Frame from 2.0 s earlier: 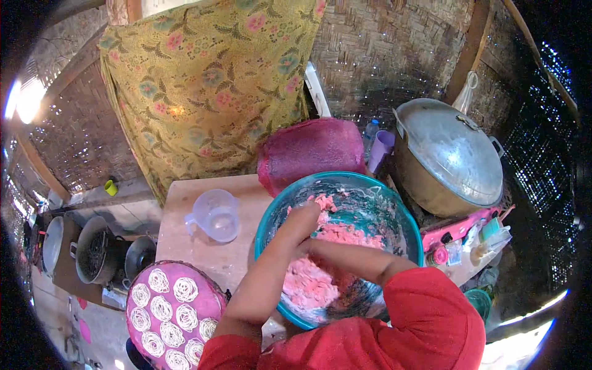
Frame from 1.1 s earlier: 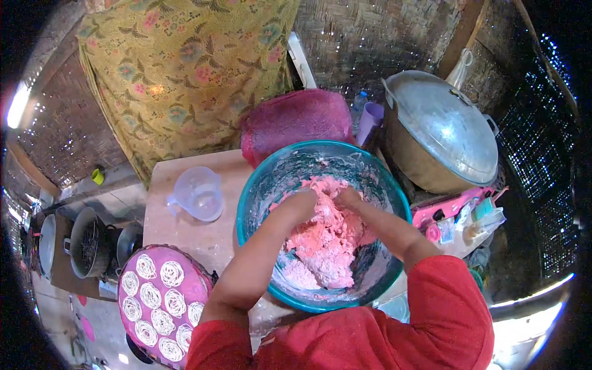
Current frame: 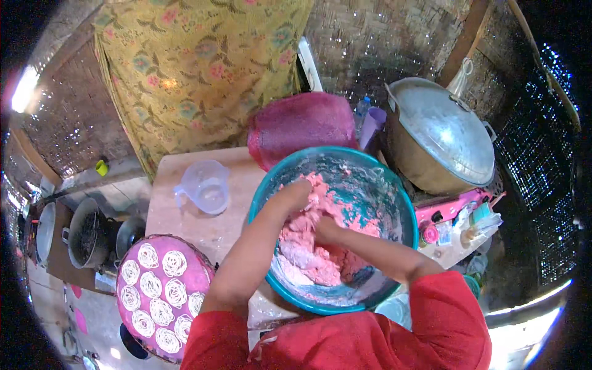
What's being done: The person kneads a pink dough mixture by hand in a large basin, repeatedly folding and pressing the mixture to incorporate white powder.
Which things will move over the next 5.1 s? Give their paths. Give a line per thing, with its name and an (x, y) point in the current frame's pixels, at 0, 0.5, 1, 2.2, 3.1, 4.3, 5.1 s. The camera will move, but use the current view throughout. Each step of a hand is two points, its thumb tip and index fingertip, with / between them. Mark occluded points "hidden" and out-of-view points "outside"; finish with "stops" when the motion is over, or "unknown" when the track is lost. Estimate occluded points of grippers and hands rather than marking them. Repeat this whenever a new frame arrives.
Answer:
pink dough: (320, 242) (327, 247) (325, 252) (351, 244) (344, 250) (343, 243) (338, 248)
left hand: (305, 201)/(303, 194) (322, 196)/(327, 175) (318, 212)/(312, 204) (330, 251)/(341, 238) (348, 237)/(344, 233) (361, 228)/(361, 218) (334, 260)/(341, 248)
right hand: (309, 238)/(309, 221) (326, 187)/(319, 198) (329, 274)/(331, 267) (378, 231)/(375, 214) (380, 217)/(377, 210) (378, 209)/(378, 200) (355, 236)/(354, 215)

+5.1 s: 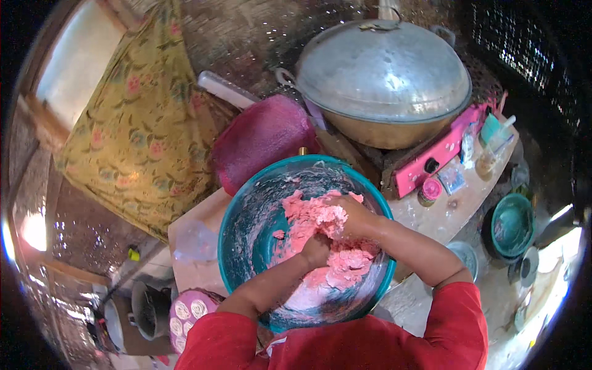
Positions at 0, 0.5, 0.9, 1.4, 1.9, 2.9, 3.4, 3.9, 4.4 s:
pink dough: (326, 245) (326, 249) (318, 251) (327, 249) (313, 269) (311, 264) (313, 268) (325, 265) (314, 270)
left hand: (336, 254)/(339, 239) (295, 257)/(295, 238) (283, 230)/(279, 213) (284, 241)/(287, 227) (283, 231)/(286, 218) (293, 226)/(294, 212) (288, 233)/(295, 220) (289, 234)/(298, 218) (296, 223)/(297, 216)
right hand: (325, 233)/(317, 212) (297, 216)/(290, 207) (312, 290)/(304, 280) (355, 225)/(350, 210) (334, 304)/(320, 295) (287, 298)/(279, 293) (332, 316)/(332, 303) (366, 250)/(361, 235) (330, 280)/(331, 270)

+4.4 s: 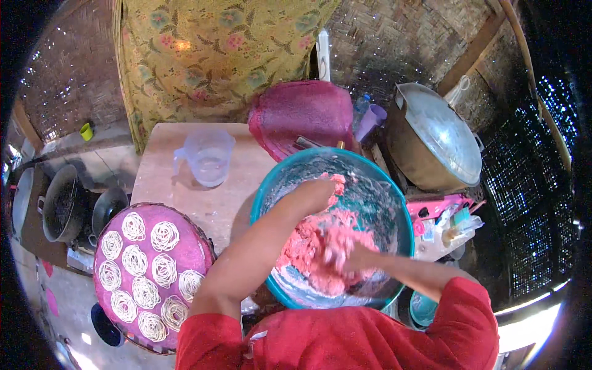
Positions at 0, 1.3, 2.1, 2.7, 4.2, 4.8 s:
pink dough: (324, 248) (315, 255) (337, 247) (329, 232) (329, 243) (326, 244)
left hand: (332, 198)/(333, 192) (334, 197)/(338, 190) (326, 206)/(335, 200) (318, 191)/(320, 185) (323, 194)/(332, 187) (321, 196)/(330, 187)
right hand: (334, 263)/(336, 254) (282, 215)/(284, 222) (350, 276)/(340, 251) (318, 230)/(311, 217) (356, 240)/(349, 239) (320, 274)/(315, 277)

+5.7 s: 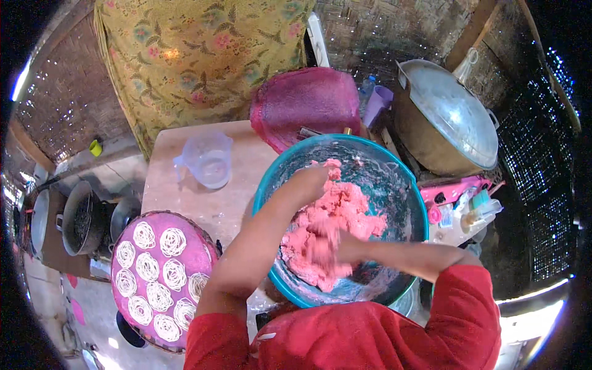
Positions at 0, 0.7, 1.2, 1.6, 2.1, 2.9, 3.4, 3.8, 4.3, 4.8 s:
pink dough: (328, 229) (326, 231) (331, 230) (335, 228) (332, 228) (332, 230) (350, 249) stops
left hand: (320, 187)/(324, 181) (314, 183)/(317, 177) (330, 182)/(336, 173) (324, 184)/(328, 177) (323, 187)/(328, 180) (318, 190)/(322, 183) (325, 167)/(327, 158) (330, 159)/(331, 144) (350, 176)/(350, 146) (353, 178)/(351, 154)
right hand: (320, 256)/(313, 231) (306, 221)/(306, 221) (289, 249)/(281, 232) (291, 240)/(289, 236) (308, 252)/(307, 250) (300, 237)/(300, 236) (339, 207)/(326, 200) (385, 149)/(364, 149) (369, 173)/(356, 155) (359, 179)/(357, 155)

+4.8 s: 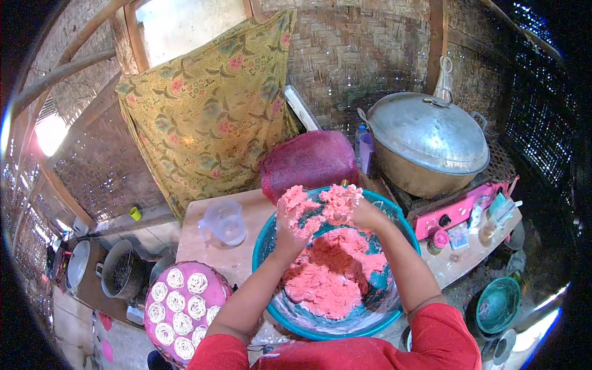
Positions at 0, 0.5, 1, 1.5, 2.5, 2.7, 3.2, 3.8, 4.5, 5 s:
pink dough: (328, 276) (328, 276) (328, 276) (328, 276) (328, 272) (335, 280) (330, 280) (344, 281) (343, 280) (344, 276)
left hand: (319, 219)/(313, 200) (317, 217)/(300, 200) (313, 215)/(293, 194) (285, 188)/(257, 167) (328, 211)/(330, 195) (328, 209)/(328, 194) (330, 214)/(331, 200) (328, 227)/(338, 213) (331, 218)/(334, 202) (336, 221)/(338, 207)
right hand: (331, 219)/(327, 200) (329, 215)/(327, 193) (328, 217)/(323, 204) (335, 208)/(331, 191) (348, 236)/(349, 228) (341, 242)/(344, 233) (301, 290)/(301, 274) (357, 274)/(356, 265) (336, 315)/(335, 306) (325, 277)/(325, 272)

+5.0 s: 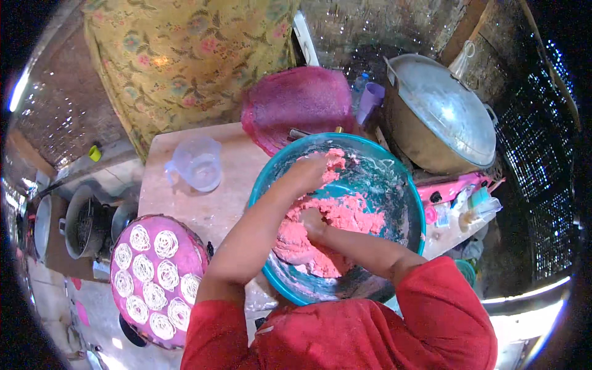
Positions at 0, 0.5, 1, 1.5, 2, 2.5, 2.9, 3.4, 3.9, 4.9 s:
pink dough: (324, 233) (322, 236) (316, 244) (350, 229) (339, 228) (347, 225) (353, 230) (352, 229) (340, 227) (351, 232)
left hand: (334, 178)/(337, 161) (337, 165)/(340, 153) (329, 163)/(334, 150) (350, 237)/(357, 195) (366, 245)/(377, 240) (365, 237)/(371, 225) (334, 241)/(347, 208) (349, 197)/(348, 191) (374, 238)/(373, 229) (338, 233)/(336, 213)
right hand: (305, 234)/(306, 229) (324, 200)/(319, 196) (292, 267)/(288, 266) (375, 218)/(374, 217) (379, 198)/(378, 197) (387, 183)/(387, 185) (387, 188)/(384, 189) (386, 190)/(383, 188) (384, 195)/(380, 191) (386, 196)/(383, 195)

